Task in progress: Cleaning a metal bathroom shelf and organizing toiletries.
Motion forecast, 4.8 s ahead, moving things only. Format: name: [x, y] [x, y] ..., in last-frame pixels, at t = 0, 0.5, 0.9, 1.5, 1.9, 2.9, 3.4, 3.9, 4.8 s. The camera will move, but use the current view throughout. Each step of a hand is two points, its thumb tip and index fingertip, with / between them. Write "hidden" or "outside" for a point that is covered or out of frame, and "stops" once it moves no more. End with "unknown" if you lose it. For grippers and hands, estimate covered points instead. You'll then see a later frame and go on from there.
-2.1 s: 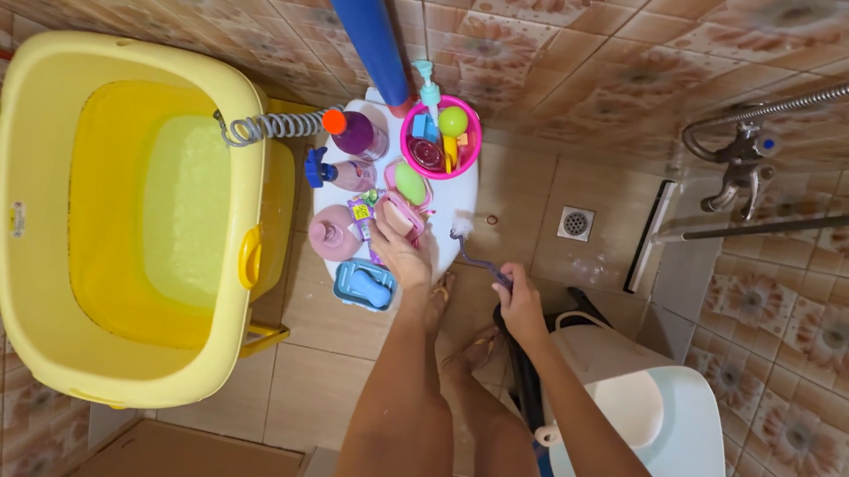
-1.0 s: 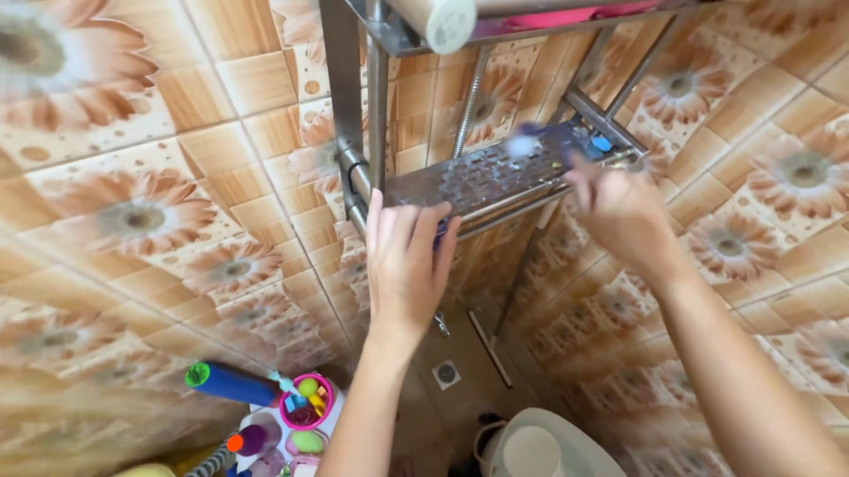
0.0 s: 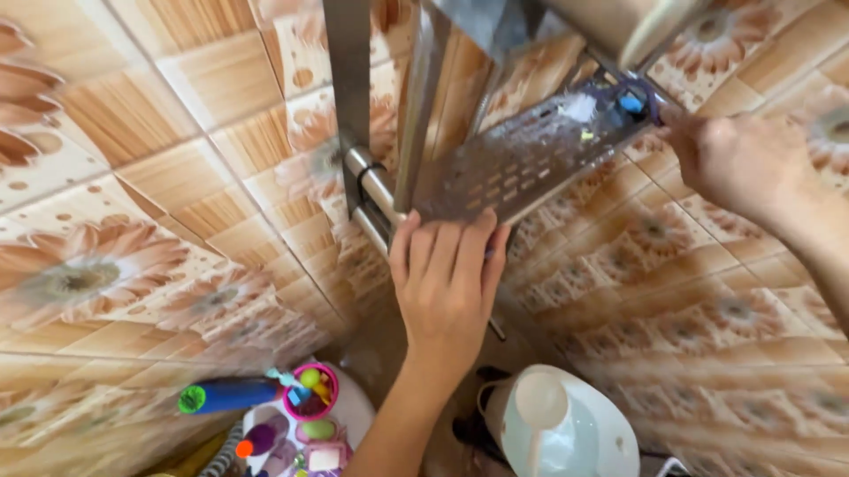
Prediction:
purple scrub brush with white bristles: [629, 90] [604, 114] [584, 133] [600, 123] [582, 120] [582, 94] [587, 77] [538, 90] [560, 62]
left hand: [501, 237]/[488, 218] [510, 232]/[495, 212] [504, 235]/[490, 217] [501, 236]/[489, 217] [498, 230]/[484, 213] [502, 228]/[490, 214] [497, 220]/[482, 205] [480, 218]/[468, 208] [486, 217]/[472, 206]

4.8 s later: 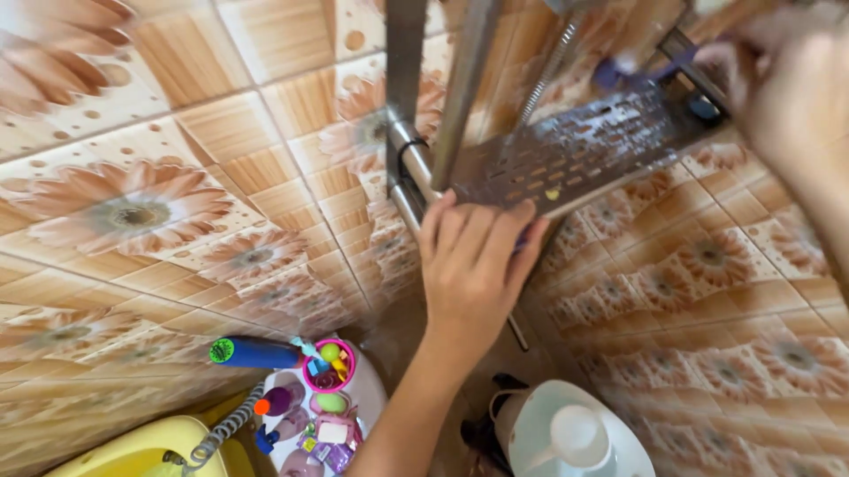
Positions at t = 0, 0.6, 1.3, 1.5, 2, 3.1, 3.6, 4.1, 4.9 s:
purple scrub brush with white bristles: [657, 73] [611, 81] [583, 90] [588, 54] [569, 45] [650, 117] [626, 193] [706, 188] [731, 169]
left hand: [536, 220]/[524, 205] [524, 220]/[509, 203] [535, 220]/[521, 203] [537, 217]/[523, 202] [526, 214]/[517, 197] [533, 230]/[517, 218] [521, 239]/[503, 226] [522, 246]/[506, 232] [533, 253]/[519, 237]
right hand: [707, 69]/[712, 55] [690, 57]/[705, 49] [638, 68]/[635, 53] [646, 38]/[642, 31] [627, 32]/[625, 26] [683, 158]/[695, 161] [699, 231]/[701, 224] [775, 216]/[776, 208] [753, 204]/[756, 193]

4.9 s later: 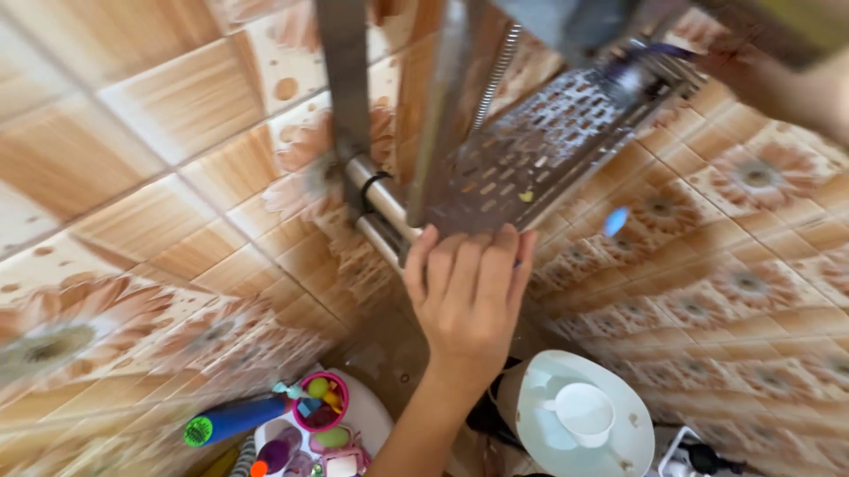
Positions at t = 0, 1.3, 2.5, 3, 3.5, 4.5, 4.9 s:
purple scrub brush with white bristles: [659, 53] [736, 44] outside outside [474, 438] [299, 464] [480, 360]
small clear and black wrapper: hidden hidden [752, 152] [750, 303] outside outside hidden
left hand: [529, 235]/[510, 229] [671, 141]/[660, 121] [785, 189]/[813, 153] [767, 395]/[775, 379] outside outside [398, 429]/[389, 417]
right hand: [692, 79]/[691, 67] [676, 97]/[659, 113] [781, 188]/[768, 193] [759, 312]/[741, 302] outside outside/[325, 464] [523, 387]/[512, 374]

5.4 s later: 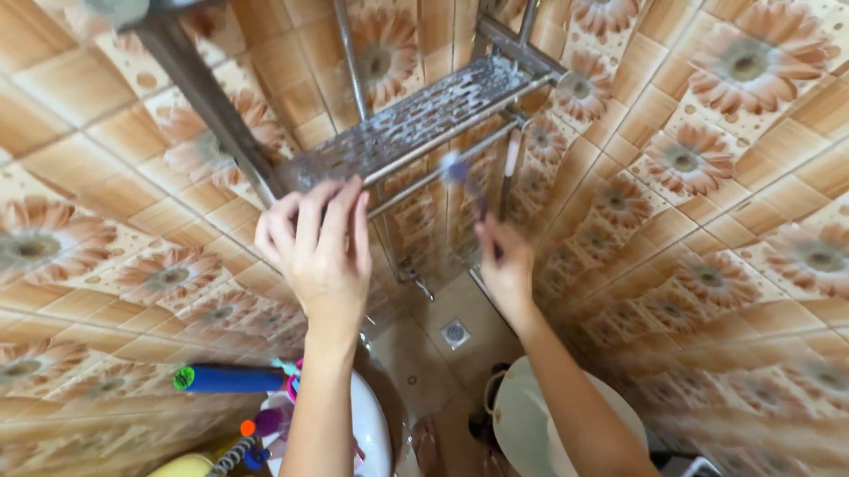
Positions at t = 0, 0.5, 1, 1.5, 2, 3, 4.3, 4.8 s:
purple scrub brush with white bristles: [475, 199] [505, 196] [383, 266] [305, 326] [203, 318] [350, 273] [544, 196] [332, 218]
left hand: [358, 201]/[349, 184] [318, 228]/[322, 208] [216, 313]/[199, 297] [258, 337]/[257, 317] [248, 339]/[267, 314] [236, 328]/[250, 309] [176, 388]/[130, 367] [227, 381]/[183, 347]
right hand: [499, 213]/[497, 208] [503, 230]/[501, 223] [398, 293]/[398, 281] [325, 354]/[329, 334] [238, 344]/[257, 332] [382, 282]/[393, 272] [583, 242]/[577, 196] [392, 234]/[377, 181]

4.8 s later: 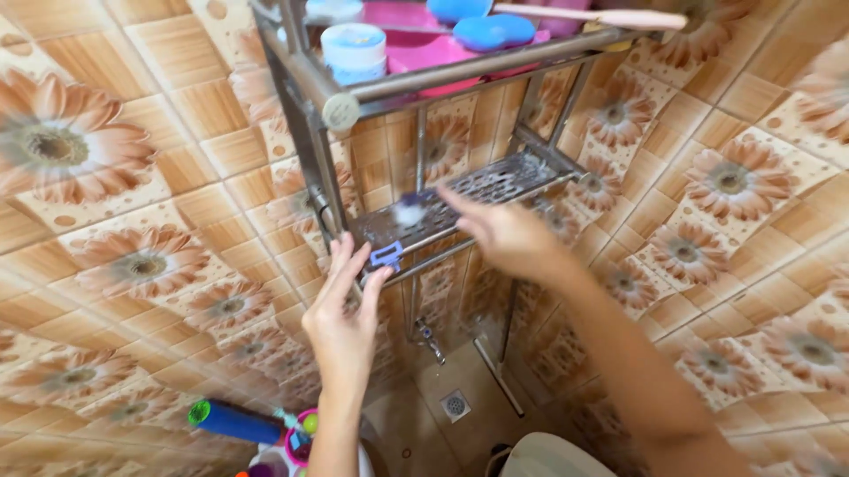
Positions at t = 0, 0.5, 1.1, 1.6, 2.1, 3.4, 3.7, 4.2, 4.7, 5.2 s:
purple scrub brush with white bristles: [432, 200] [482, 188] [557, 124] [575, 122] [535, 127] [529, 90] [549, 109] [594, 85] [562, 112] [556, 188]
left hand: [386, 269]/[366, 243] [380, 263]/[361, 237] [505, 196]/[492, 175] [495, 190]/[490, 178] [492, 187]/[485, 174] [486, 180]/[484, 170] [487, 180]/[485, 171] [485, 188]/[484, 173] [488, 190]/[480, 178] [478, 208]/[465, 199]
right hand: [475, 210]/[464, 180] [524, 199]/[511, 171] [573, 142]/[568, 119] [610, 144]/[598, 116] [573, 136]/[564, 108] [557, 96]/[568, 99] [568, 108]/[594, 112] [592, 117]/[610, 122] [599, 123]/[598, 131] [582, 215]/[580, 234]

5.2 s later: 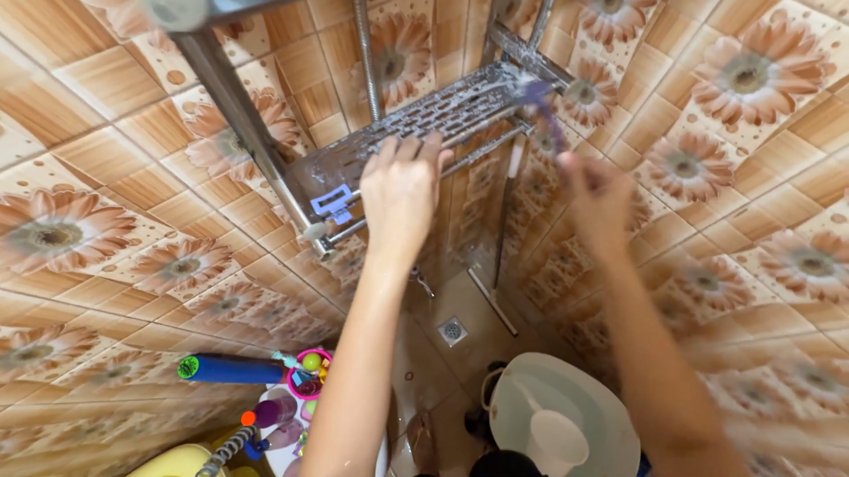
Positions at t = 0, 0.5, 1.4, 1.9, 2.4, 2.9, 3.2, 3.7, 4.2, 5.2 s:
purple scrub brush with white bristles: [547, 119] [495, 174] [380, 439] [338, 412] stops
round pink sponge scrubber: [247, 475] [247, 475] [247, 475] [247, 475] outside outside [277, 412] [546, 133] [517, 153] [483, 179]
left hand: [448, 157]/[432, 145] [445, 170]/[433, 160] outside outside outside outside [349, 427]/[340, 421] [418, 218]/[405, 197] [415, 195]/[410, 179] [416, 197]/[414, 180]
right hand: [576, 156]/[572, 178] [533, 194]/[521, 212] [389, 455]/[388, 448] [330, 438]/[334, 423] [326, 434]/[327, 417] [329, 459]/[321, 423] [322, 432]/[304, 392] [546, 137]/[565, 120] [536, 139]/[541, 133] [526, 158]/[521, 152]

